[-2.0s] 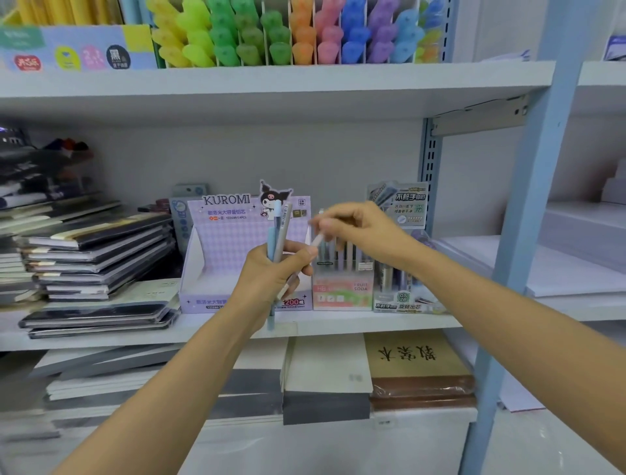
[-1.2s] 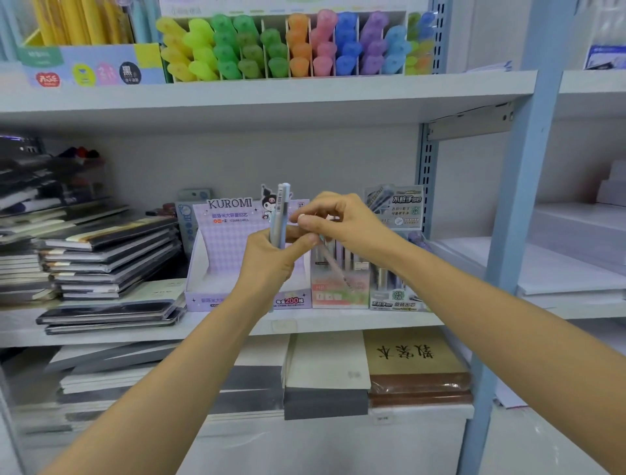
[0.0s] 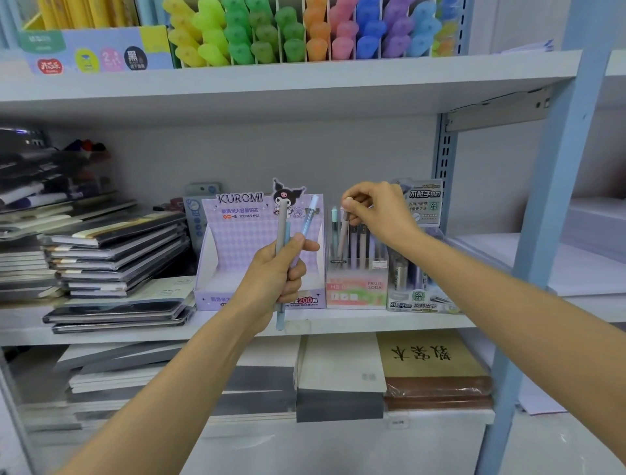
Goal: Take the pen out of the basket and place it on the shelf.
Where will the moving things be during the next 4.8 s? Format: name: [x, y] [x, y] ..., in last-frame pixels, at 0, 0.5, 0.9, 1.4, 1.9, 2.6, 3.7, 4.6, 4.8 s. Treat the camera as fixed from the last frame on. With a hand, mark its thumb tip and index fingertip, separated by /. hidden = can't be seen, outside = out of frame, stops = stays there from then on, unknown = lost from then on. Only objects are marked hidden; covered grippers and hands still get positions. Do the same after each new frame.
pale periwinkle pen: [304, 235] [315, 235] [350, 210] [347, 233] [338, 238] hidden hidden hidden hidden
light blue pen: [284, 274] [285, 275] [298, 272] [293, 266] [297, 264] [341, 229] [350, 232] stops
gray pen with white tip: [281, 240] [280, 242] [293, 241] [287, 246] [287, 244] [295, 238] [304, 233] [327, 240] [344, 223]
left hand: [301, 233]/[317, 247] [307, 238]/[319, 245] [303, 248]/[317, 249] [300, 243]/[314, 256] [302, 248]/[319, 253] [318, 249]/[321, 255] [308, 243]/[319, 239] [329, 255]/[335, 249] [320, 248]/[324, 247]
right hand: [346, 201]/[342, 204] [343, 184]/[334, 199] [374, 177]/[365, 181] [354, 211]/[349, 214] [334, 217]/[341, 212] [366, 205]/[361, 201] [352, 228]/[354, 223] [344, 202]/[337, 195] [366, 202]/[361, 200]

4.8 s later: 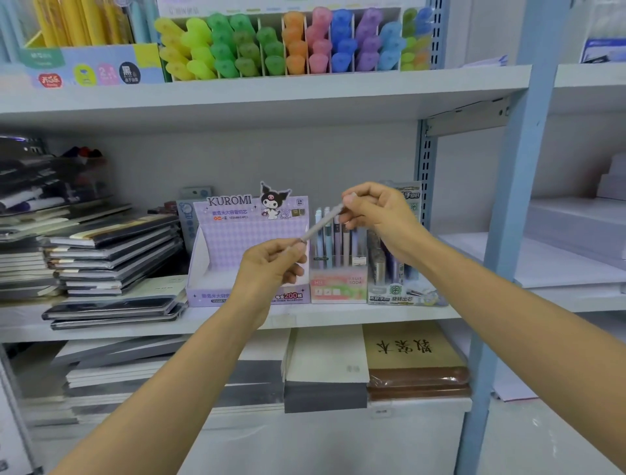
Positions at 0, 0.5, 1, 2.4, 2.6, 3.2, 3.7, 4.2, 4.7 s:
gray pen with white tip: [324, 222] [323, 226] [347, 225] hidden hidden hidden hidden hidden hidden
left hand: [302, 245]/[306, 245] [313, 214]/[316, 206] [317, 283]/[322, 249] outside outside outside outside outside outside
right hand: [345, 203]/[340, 201] [336, 202]/[325, 188] [357, 199]/[357, 198] outside outside outside outside outside outside

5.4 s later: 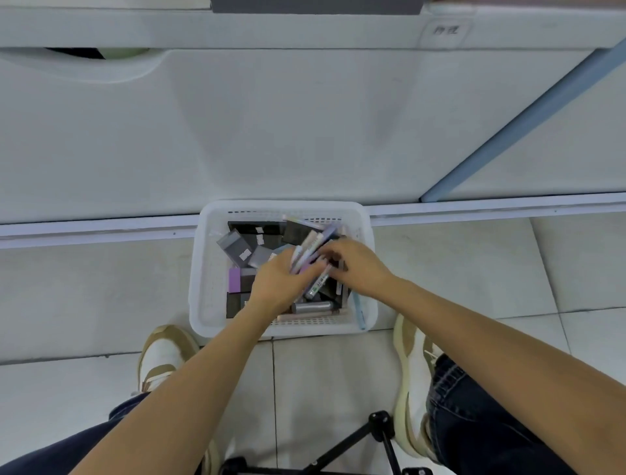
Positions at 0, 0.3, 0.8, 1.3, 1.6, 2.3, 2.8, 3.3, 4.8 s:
gray pen with white tip: hidden hidden hidden hidden hidden hidden [298, 273] [312, 136] hidden
gray pen with white tip: hidden hidden [342, 270] [335, 263] [331, 258] [302, 261] [265, 266] [278, 183] hidden
purple pen: hidden [305, 267] hidden hidden hidden [291, 259] [279, 231] [260, 181] hidden
pale pink pen: [305, 247] [274, 259] [314, 255] [290, 243] [282, 251] [282, 242] hidden hidden hidden
blue and lilac gradient pen: hidden hidden hidden hidden hidden [273, 256] [237, 262] [228, 196] hidden
pastel rainbow gradient pen: [276, 256] [278, 263] [320, 261] [291, 251] [281, 257] [282, 249] [244, 250] [237, 172] hidden
left hand: [323, 258]/[309, 269] [279, 275]/[270, 284] [314, 275]/[299, 266] [292, 259]/[287, 273] [284, 263]/[279, 282] [304, 262]/[296, 278] [267, 257]/[262, 272] [279, 178]/[283, 208] unknown
right hand: [327, 267]/[318, 253] [329, 274]/[324, 271] [356, 247]/[357, 216] [334, 252]/[340, 231] [326, 264]/[335, 239] [301, 228]/[299, 233] [322, 277]/[325, 275] [301, 179]/[311, 168] unknown

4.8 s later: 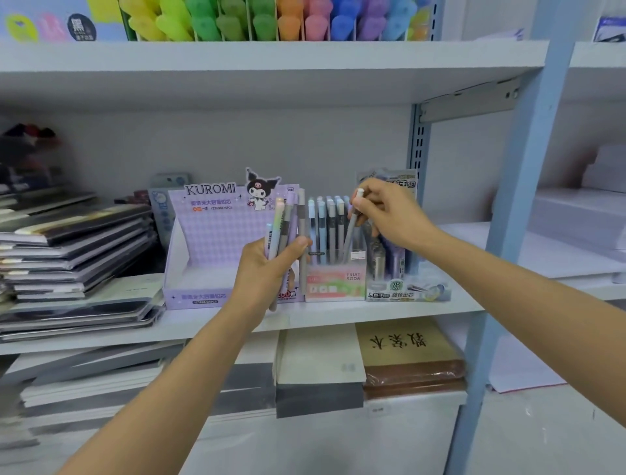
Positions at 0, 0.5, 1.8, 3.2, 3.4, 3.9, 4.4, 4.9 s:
gray pen with white tip: [302, 240] [314, 243] [358, 224] hidden hidden hidden hidden hidden
purple pen: [292, 240] [304, 233] [312, 245] [329, 226] [324, 226] [314, 230] stops
purple pen: hidden hidden [306, 230] [283, 232] [281, 238] [291, 238] [315, 233] [338, 229]
gray pen with white tip: [284, 250] [292, 248] [291, 250] [273, 274] [272, 273] [280, 277] [284, 271] [281, 248]
pale pink pen: hidden hidden [279, 234] hidden hidden hidden hidden [265, 264]
blue and lilac gradient pen: [269, 250] [277, 248] [276, 250] hidden hidden [261, 288] stops
pastel rainbow gradient pen: [276, 233] [285, 233] [283, 236] [256, 240] [254, 242] [263, 243] [259, 240] [255, 240]
left hand: [304, 236]/[304, 250] [312, 239]/[313, 250] [307, 234]/[313, 245] [280, 238]/[293, 242] [278, 241]/[291, 243] [285, 240]/[301, 247] [283, 235]/[302, 236] [282, 246]/[286, 254]
right hand: [353, 198]/[351, 205] [343, 197]/[343, 191] [358, 201]/[354, 191] [339, 200]/[332, 207] [329, 200]/[326, 207] [318, 209]/[316, 204] [340, 184]/[332, 192] [348, 195]/[344, 201]

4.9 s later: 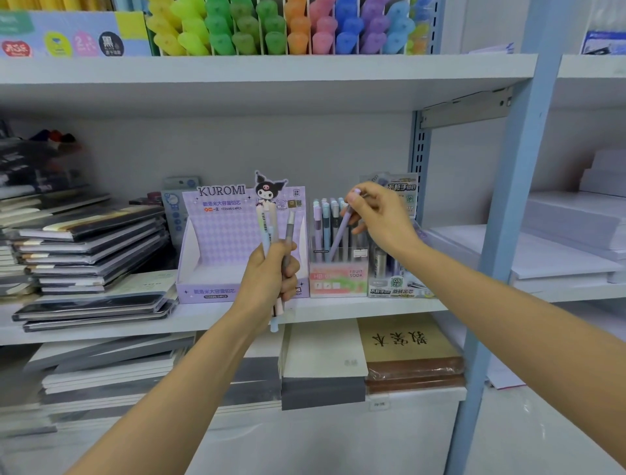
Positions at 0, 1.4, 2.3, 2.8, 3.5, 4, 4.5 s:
purple pen: [341, 228] [328, 227] stops
gray pen with white tip: [288, 245] [342, 216] [338, 231] [337, 234] hidden hidden hidden
pale pink pen: [273, 260] [295, 252] [300, 240] [313, 247] [328, 258] [355, 251] [363, 212]
blue and lilac gradient pen: [271, 284] [289, 287] [282, 289] [289, 289] [277, 260] [309, 279] [301, 268]
pastel rainbow gradient pen: [264, 237] [280, 245] [286, 248] [292, 247] [265, 231] [307, 231] [296, 230]
left hand: [289, 243]/[293, 250] [305, 239]/[326, 250] [308, 249]/[311, 260] [313, 248]/[329, 249] [309, 230]/[311, 237] [318, 251]/[325, 249] [312, 231]/[328, 228]
right hand: [351, 196]/[347, 202] [373, 173]/[368, 177] [339, 204]/[337, 201] [337, 197]/[331, 191] [341, 256]/[334, 262] [365, 202]/[355, 208] [385, 175]/[380, 179]

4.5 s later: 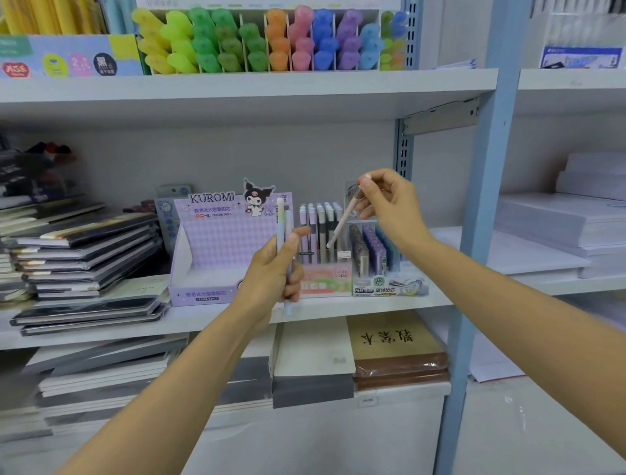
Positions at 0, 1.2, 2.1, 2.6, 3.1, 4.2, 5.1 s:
pale pink pen: [345, 215] [333, 232] hidden hidden hidden hidden hidden
blue and lilac gradient pen: [286, 269] [287, 261] [302, 227] [318, 254] [351, 216] hidden hidden
pastel rainbow gradient pen: [281, 233] [282, 237] [238, 224] [268, 217] [296, 221] [313, 235] [315, 245]
left hand: [296, 234]/[311, 231] [296, 249]/[308, 262] [271, 229]/[274, 236] [298, 224]/[297, 229] [295, 240]/[306, 240] [311, 254]/[317, 252] [316, 236]/[311, 227]
right hand: [364, 181]/[360, 184] [333, 213]/[333, 210] [340, 223]/[334, 217] [317, 248]/[311, 243] [354, 210]/[357, 206] [325, 205]/[317, 196] [318, 218]/[308, 205]

